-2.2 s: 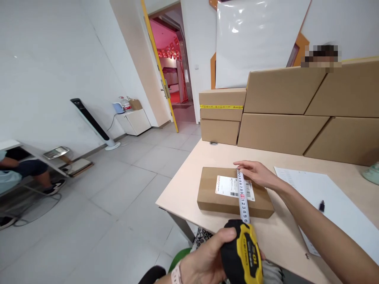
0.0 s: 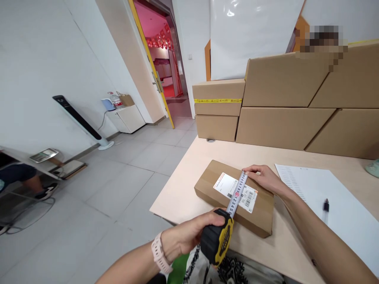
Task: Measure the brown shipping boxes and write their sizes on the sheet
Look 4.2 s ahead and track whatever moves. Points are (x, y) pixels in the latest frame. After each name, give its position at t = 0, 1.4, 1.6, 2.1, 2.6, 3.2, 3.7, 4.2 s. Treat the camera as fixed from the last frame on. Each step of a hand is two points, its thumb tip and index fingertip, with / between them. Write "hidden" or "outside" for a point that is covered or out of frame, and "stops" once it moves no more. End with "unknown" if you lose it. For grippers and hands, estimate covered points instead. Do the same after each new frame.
yellow and black tape measure: (217, 237) (186, 203) (187, 201) (201, 228) (242, 213) (241, 215) (243, 215) (244, 216)
small brown box with shipping label: (235, 196) (235, 196) (242, 193) (249, 169) (248, 165) stops
left hand: (223, 220)/(229, 219) (181, 197)/(185, 183) (181, 193)/(189, 177) (192, 204)/(218, 193) (243, 189)/(253, 201) (245, 192)/(250, 202) (246, 187)/(254, 203) (247, 191)/(251, 204)
right hand: (245, 173)/(241, 174) (267, 241)/(274, 215) (267, 226)/(284, 197) (273, 175)/(274, 163) (288, 149)/(274, 147) (258, 147)/(248, 150) (257, 149)/(247, 155) (257, 147)/(251, 158)

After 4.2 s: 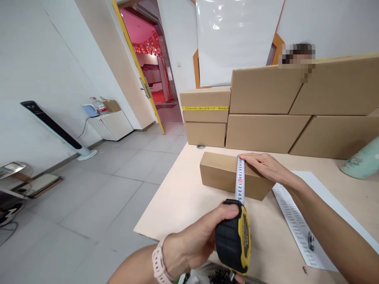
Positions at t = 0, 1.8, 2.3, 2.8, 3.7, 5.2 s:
yellow and black tape measure: (234, 236) (225, 246) (217, 222) (207, 207) stops
black and clear pen: (310, 237) (310, 237) (320, 222) (368, 230) (355, 227) (353, 229)
left hand: (235, 207)/(241, 219) (226, 282)/(234, 211) (215, 239)/(225, 208) outside/(301, 251) outside/(317, 253) outside/(318, 252)

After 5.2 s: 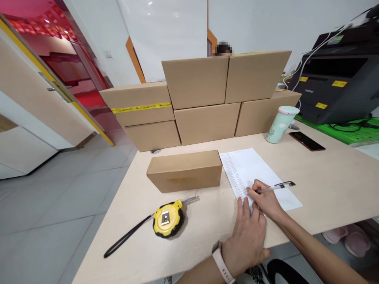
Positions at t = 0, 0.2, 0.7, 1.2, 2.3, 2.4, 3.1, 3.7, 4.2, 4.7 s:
black and clear pen: (272, 188) (271, 187) (272, 187) (273, 188) (273, 186) (273, 186) (273, 186) (281, 187) (245, 200) (245, 200)
left hand: (273, 249)/(261, 211) (273, 248)/(261, 211) (274, 249)/(261, 212) (275, 249)/(261, 212) (275, 248)/(261, 212) (276, 249)/(260, 212) (277, 249)/(261, 213) (279, 250)/(260, 212) (192, 236)/(190, 209) (176, 236)/(174, 206)
right hand: (248, 188)/(257, 194) (248, 188)/(257, 194) (249, 188)/(258, 193) (249, 188)/(259, 193) (251, 188)/(259, 192) (251, 187)/(259, 192) (252, 187)/(260, 192) (253, 183)/(260, 188) (260, 181)/(253, 175) (217, 177)/(217, 159)

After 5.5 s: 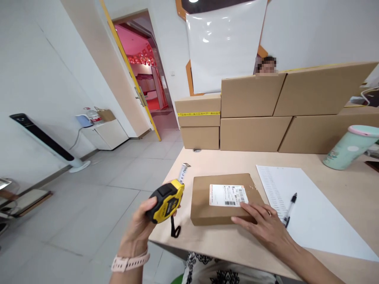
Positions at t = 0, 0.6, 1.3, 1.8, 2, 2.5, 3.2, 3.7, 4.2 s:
yellow and black tape measure: (166, 201) (204, 196) (178, 192) (179, 192) (177, 194) (177, 195) (177, 195) (177, 195) (185, 243)
left hand: (157, 197)/(172, 183) (209, 195)/(218, 191) (184, 183)/(185, 191) (180, 185)/(183, 191) (180, 186)/(184, 191) (179, 187)/(183, 193) (179, 187)/(183, 192) (179, 187)/(183, 192) (181, 242)/(199, 216)
right hand: (252, 219)/(235, 217) (246, 184)/(247, 190) (256, 184)/(259, 189) (254, 188)/(255, 189) stops

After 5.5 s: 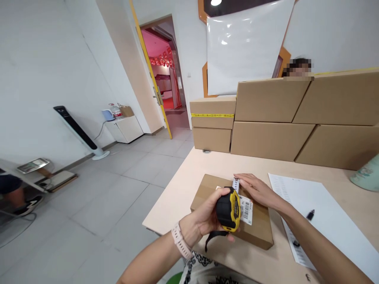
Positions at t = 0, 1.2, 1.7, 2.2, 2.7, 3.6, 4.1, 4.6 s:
yellow and black tape measure: (229, 209) (233, 271) (234, 268) outside outside outside outside (213, 281)
left hand: (229, 188)/(241, 206) (229, 255)/(232, 232) (230, 237)/(241, 232) outside/(247, 252) outside/(252, 245) outside/(253, 246) outside/(253, 245) outside/(216, 226)
right hand: (240, 181)/(232, 178) (233, 188)/(229, 188) (241, 185)/(242, 193) (240, 187)/(241, 194) (241, 187)/(242, 194) (241, 187)/(242, 194) (241, 187)/(242, 194) (272, 183)/(262, 179)

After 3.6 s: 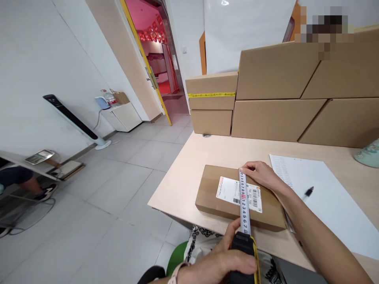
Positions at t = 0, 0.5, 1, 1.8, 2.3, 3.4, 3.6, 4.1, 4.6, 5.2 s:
yellow and black tape measure: (245, 259) (245, 259) (212, 252) (185, 178) (221, 209) (241, 187) (243, 185) (242, 182) (243, 182) (245, 185)
small brown box with shipping label: (239, 197) (239, 197) (239, 197) (243, 172) (243, 151) (244, 148) (243, 147) (244, 147) (245, 148) (246, 149)
left hand: (253, 271)/(251, 221) (253, 271)/(251, 220) (202, 267)/(216, 205) (174, 176)/(181, 155) (222, 196)/(233, 177) (242, 168)/(253, 176) (244, 165)/(252, 172) (244, 169)/(249, 160) (247, 170)/(249, 159) (252, 175)/(250, 161)
right hand: (240, 169)/(241, 175) (241, 169)/(241, 175) (274, 163)/(263, 160) (267, 190)/(273, 168) (263, 151)/(261, 143) (252, 128)/(243, 135) (252, 126)/(243, 136) (255, 135)/(243, 140) stops

